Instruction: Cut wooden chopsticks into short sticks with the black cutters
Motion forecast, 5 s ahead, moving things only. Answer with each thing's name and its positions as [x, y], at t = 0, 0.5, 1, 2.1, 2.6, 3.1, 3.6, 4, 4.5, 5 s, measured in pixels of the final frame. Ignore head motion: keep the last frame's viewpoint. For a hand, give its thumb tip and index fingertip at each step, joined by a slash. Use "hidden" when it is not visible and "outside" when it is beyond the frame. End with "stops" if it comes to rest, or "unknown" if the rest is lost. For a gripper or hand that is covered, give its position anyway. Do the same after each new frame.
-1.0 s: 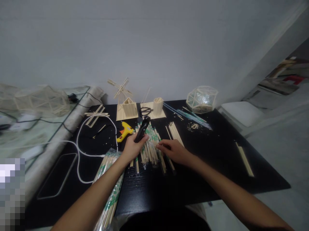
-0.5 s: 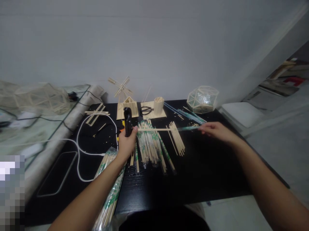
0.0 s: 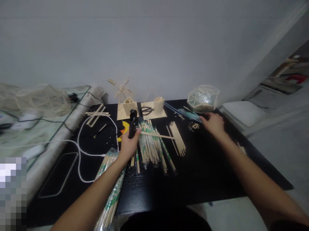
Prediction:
black cutters: [133, 124] [142, 129] [143, 128] [147, 132] [151, 135] [153, 137] [155, 137] stops
clear green-printed chopstick wrapper: [193, 116] [199, 119] stops
wooden chopstick: [157, 135] [163, 147] [166, 148] [170, 140] [169, 141] [168, 136] stops
wooden chopstick: [157, 136] [159, 148] [160, 155] hidden hidden hidden hidden hidden hidden hidden
left hand: [140, 129]/[138, 133] [147, 134]/[145, 137] [145, 135]/[143, 138] [146, 136]/[145, 136] [149, 140]/[148, 138] [150, 142]/[150, 138] [152, 143]/[151, 138] [153, 143]/[153, 139] [153, 143]/[150, 145] [150, 145]/[147, 146]
right hand: [200, 116]/[203, 115] [157, 148]/[159, 148] [160, 144]/[159, 141] [167, 135]/[162, 133] [167, 138]/[160, 132] [162, 136]/[161, 135] [164, 135]/[163, 139] stops

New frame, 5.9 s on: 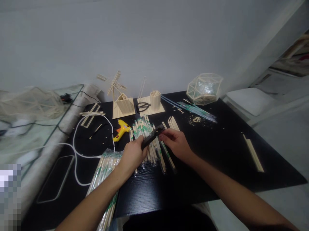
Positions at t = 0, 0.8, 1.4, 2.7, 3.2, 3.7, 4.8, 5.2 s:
black cutters: [153, 136] [153, 138] [153, 137] [140, 130] [127, 123] [103, 121] [110, 122] [112, 121]
wooden chopstick: [163, 133] [164, 138] [162, 134] [150, 144] [155, 128] [144, 127] [148, 133] [149, 134]
left hand: [145, 145]/[144, 145] [146, 143]/[147, 141] [146, 145]/[144, 145] [146, 137]/[145, 143] [139, 130]/[137, 133] [122, 123]/[121, 131] [127, 124]/[124, 133] [129, 125]/[126, 132]
right hand: [158, 135]/[159, 138] [160, 135]/[162, 146] [160, 134]/[162, 144] [163, 128]/[168, 130] [174, 118]/[176, 124] [165, 123]/[162, 129] [151, 131]/[152, 134] [203, 94]/[204, 89]

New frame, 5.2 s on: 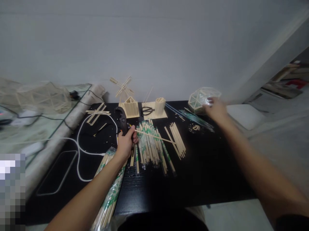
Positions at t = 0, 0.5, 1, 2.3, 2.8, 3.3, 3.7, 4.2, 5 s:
black cutters: [122, 120] [128, 122] [129, 122] [172, 123] [171, 124] [170, 122] [169, 124] [172, 126] [170, 126]
wooden chopstick: [154, 136] [157, 144] [158, 143] [178, 143] stops
left hand: [137, 125]/[133, 132] [139, 128]/[136, 133] [140, 129]/[137, 134] [175, 132]/[173, 131] [176, 132]/[174, 133] [178, 133]/[174, 133] [177, 134]/[173, 133] [177, 135]/[174, 136] [175, 133]/[172, 131]
right hand: [204, 105]/[205, 100] [171, 136]/[170, 133] [171, 136]/[170, 135] [171, 139]/[168, 138] [171, 142]/[171, 145] [170, 142]/[173, 147] [171, 143]/[171, 148] [171, 143]/[171, 147] [172, 138]/[169, 140]

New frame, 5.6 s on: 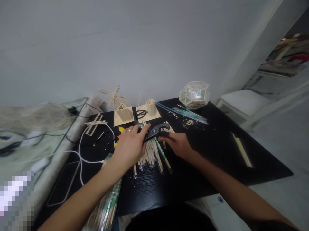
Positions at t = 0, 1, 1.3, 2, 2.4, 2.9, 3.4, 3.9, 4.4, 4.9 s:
black cutters: [155, 132] [157, 133] [156, 133] [142, 131] [151, 141] [148, 143] [146, 139] [143, 138] [150, 140] [151, 141]
wooden chopstick: [168, 139] [168, 139] [168, 139] [169, 145] [166, 158] [162, 159] [160, 155] [160, 155] [162, 157] [164, 158]
left hand: [145, 139]/[149, 124] [137, 141]/[148, 131] [136, 140]/[146, 132] [135, 137]/[138, 133] [149, 145]/[144, 151] [148, 144]/[143, 153] [145, 141]/[139, 149] [143, 140]/[139, 145] [149, 145]/[141, 144] [150, 145]/[141, 146]
right hand: [161, 138]/[159, 140] [161, 138]/[159, 140] [161, 139]/[159, 141] [161, 137]/[163, 137] [159, 140]/[162, 141] [152, 145]/[154, 148] [151, 143]/[154, 148] [155, 141]/[154, 145] [154, 141]/[158, 148] [155, 141]/[158, 149]

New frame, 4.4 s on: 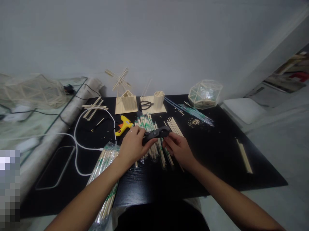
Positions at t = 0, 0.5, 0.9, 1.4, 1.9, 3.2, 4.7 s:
black cutters: [156, 134] [156, 135] [156, 134] [147, 127] stops
wooden chopstick: [174, 154] [175, 155] [177, 157] [177, 144] [173, 141] stops
left hand: [155, 139]/[146, 137] [155, 139]/[145, 138] [155, 139]/[145, 138] [146, 130]/[140, 138] stops
right hand: [163, 136]/[166, 144] [163, 135]/[165, 145] [164, 137]/[164, 143] [169, 129]/[167, 125] [166, 125]/[164, 122] [160, 118]/[158, 115] [195, 106]/[193, 104]

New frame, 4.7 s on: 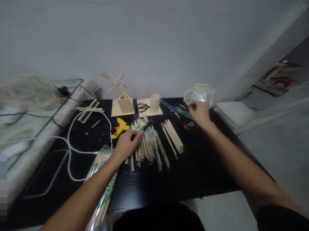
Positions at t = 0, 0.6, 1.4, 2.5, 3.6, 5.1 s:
black cutters: [143, 129] [143, 130] [143, 129] [143, 130] [145, 130] [115, 120]
bunch of bare wooden sticks: [174, 136] [172, 137] [170, 133] [180, 132] [169, 134] [171, 136]
left hand: [142, 132]/[136, 141] [143, 132]/[136, 142] [143, 132]/[136, 142] [143, 132]/[137, 142] [144, 134]/[138, 137] [128, 125]/[126, 128]
right hand: [190, 109]/[188, 107] [163, 141]/[169, 131] [173, 136]/[173, 132] [175, 120]/[181, 130] [161, 129]/[169, 139] [166, 131]/[170, 135]

